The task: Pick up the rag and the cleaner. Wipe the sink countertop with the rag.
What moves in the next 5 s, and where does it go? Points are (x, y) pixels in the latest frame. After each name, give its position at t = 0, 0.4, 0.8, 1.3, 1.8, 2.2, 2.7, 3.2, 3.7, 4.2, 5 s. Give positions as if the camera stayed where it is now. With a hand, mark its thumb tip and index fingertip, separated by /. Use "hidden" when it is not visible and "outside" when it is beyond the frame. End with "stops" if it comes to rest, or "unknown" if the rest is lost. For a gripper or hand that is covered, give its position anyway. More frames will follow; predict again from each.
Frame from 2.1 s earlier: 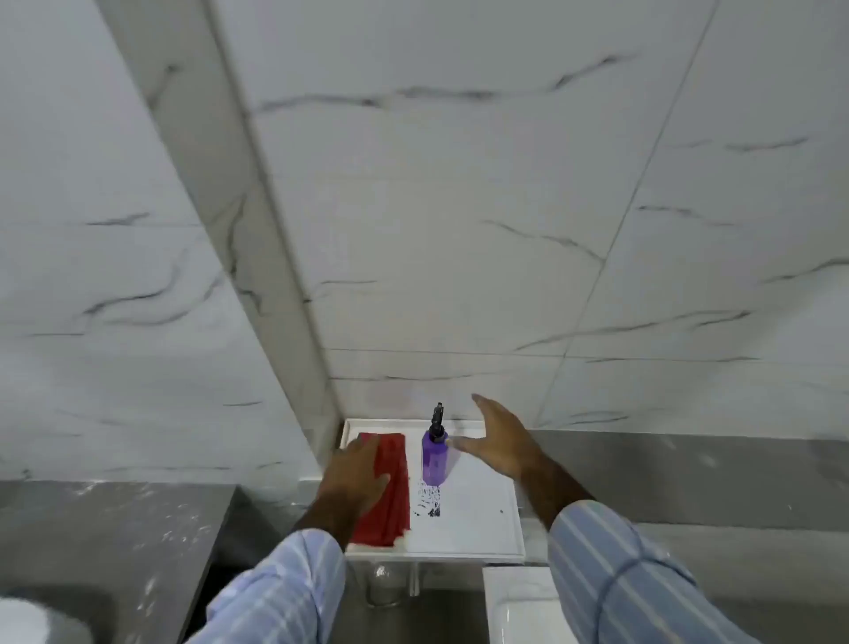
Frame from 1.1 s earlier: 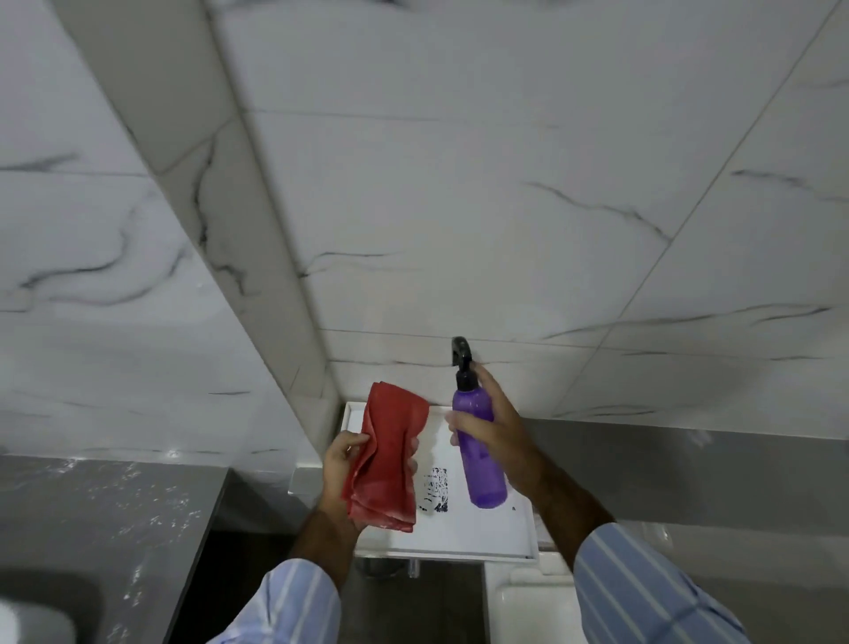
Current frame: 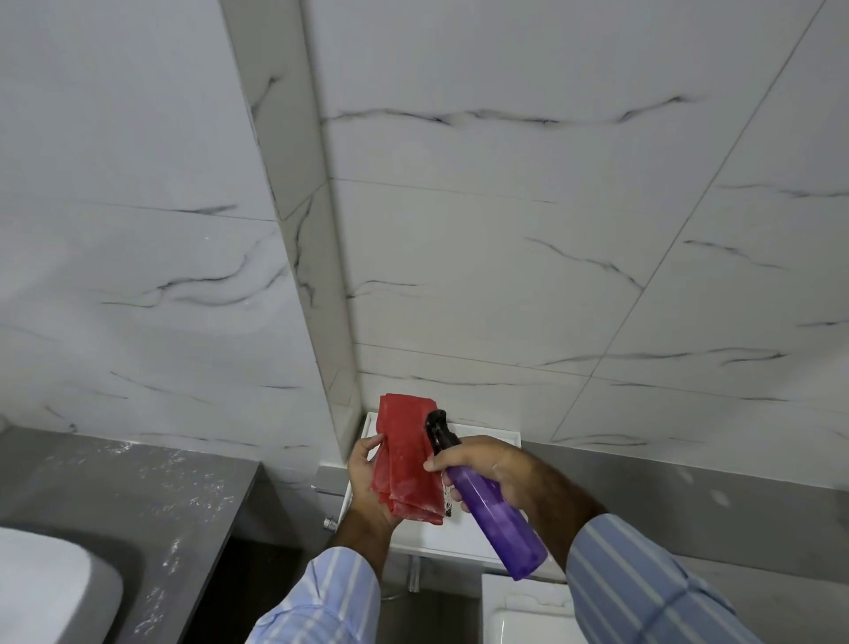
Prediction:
red folded rag: (409, 458) (400, 452) (385, 456) (386, 456) (378, 484) (258, 504) (69, 460) (59, 516) (41, 505) (97, 470) (194, 488)
purple spray bottle: (490, 506) (472, 483) (469, 442) (461, 448) (466, 451) (466, 451) hidden hidden hidden hidden hidden
left hand: (393, 435)/(428, 433) (380, 429)/(420, 425) (373, 433)/(408, 432) (378, 430)/(412, 436) (371, 458)/(408, 465) (236, 527)/(267, 507) (18, 483)/(21, 477) (7, 503)/(17, 507) outside outside outside
right hand: (426, 477)/(436, 472) (421, 454)/(431, 434) (442, 439)/(456, 427) (431, 454)/(453, 420) (419, 470)/(414, 506) (273, 460)/(282, 451) (101, 454)/(108, 440) (92, 529)/(85, 518) (17, 556)/outside (92, 484)/(92, 458) (188, 504)/(192, 473)

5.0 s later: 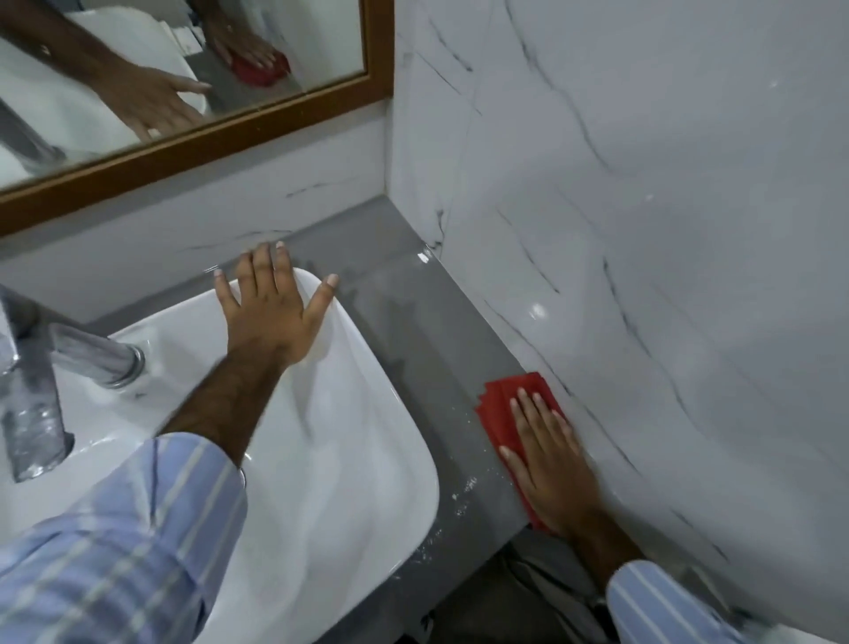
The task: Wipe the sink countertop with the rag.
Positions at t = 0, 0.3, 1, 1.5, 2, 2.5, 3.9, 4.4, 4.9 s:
red folded rag: (517, 432) (446, 378) (520, 436) (462, 505) (364, 592) outside outside outside outside
left hand: (326, 281)/(273, 249) (326, 279)/(276, 246) (343, 383)/(297, 343) outside/(147, 599) outside outside unknown
right hand: (506, 448)/(519, 406) (433, 396)/(437, 354) (500, 439)/(524, 401) (420, 526)/(455, 483) (338, 638)/(362, 576) outside outside outside outside

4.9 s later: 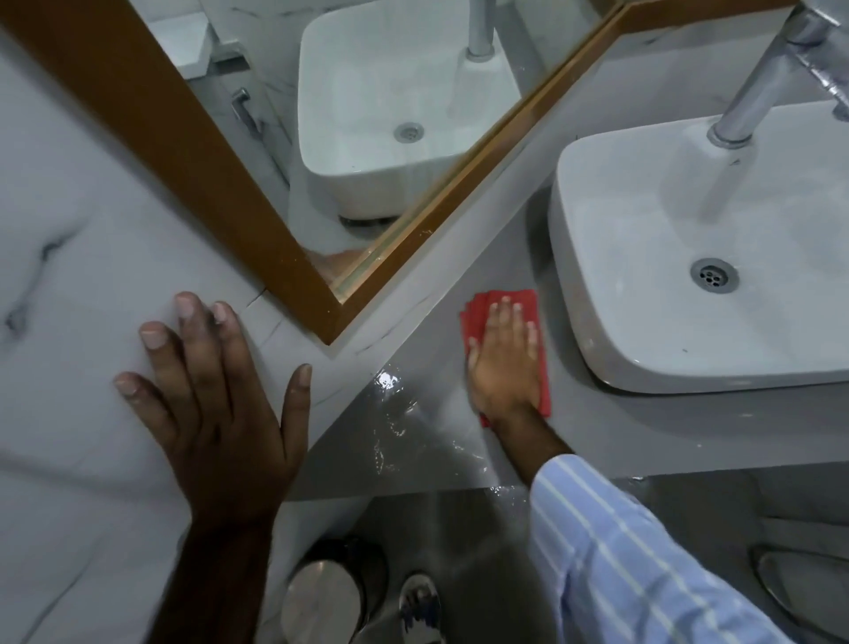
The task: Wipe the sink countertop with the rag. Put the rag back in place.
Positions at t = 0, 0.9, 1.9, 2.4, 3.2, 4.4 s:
red folded rag: (504, 348) (440, 422) (528, 429) (487, 430) (583, 472) outside
left hand: (284, 360)/(194, 309) (290, 364)/(204, 314) (288, 361)/(198, 313) (307, 379)/(229, 327) (539, 448)/(520, 447) outside
right hand: (474, 339)/(498, 305) (396, 432)/(409, 388) (497, 442)/(503, 393) (459, 459)/(443, 412) (639, 493)/(649, 500) outside

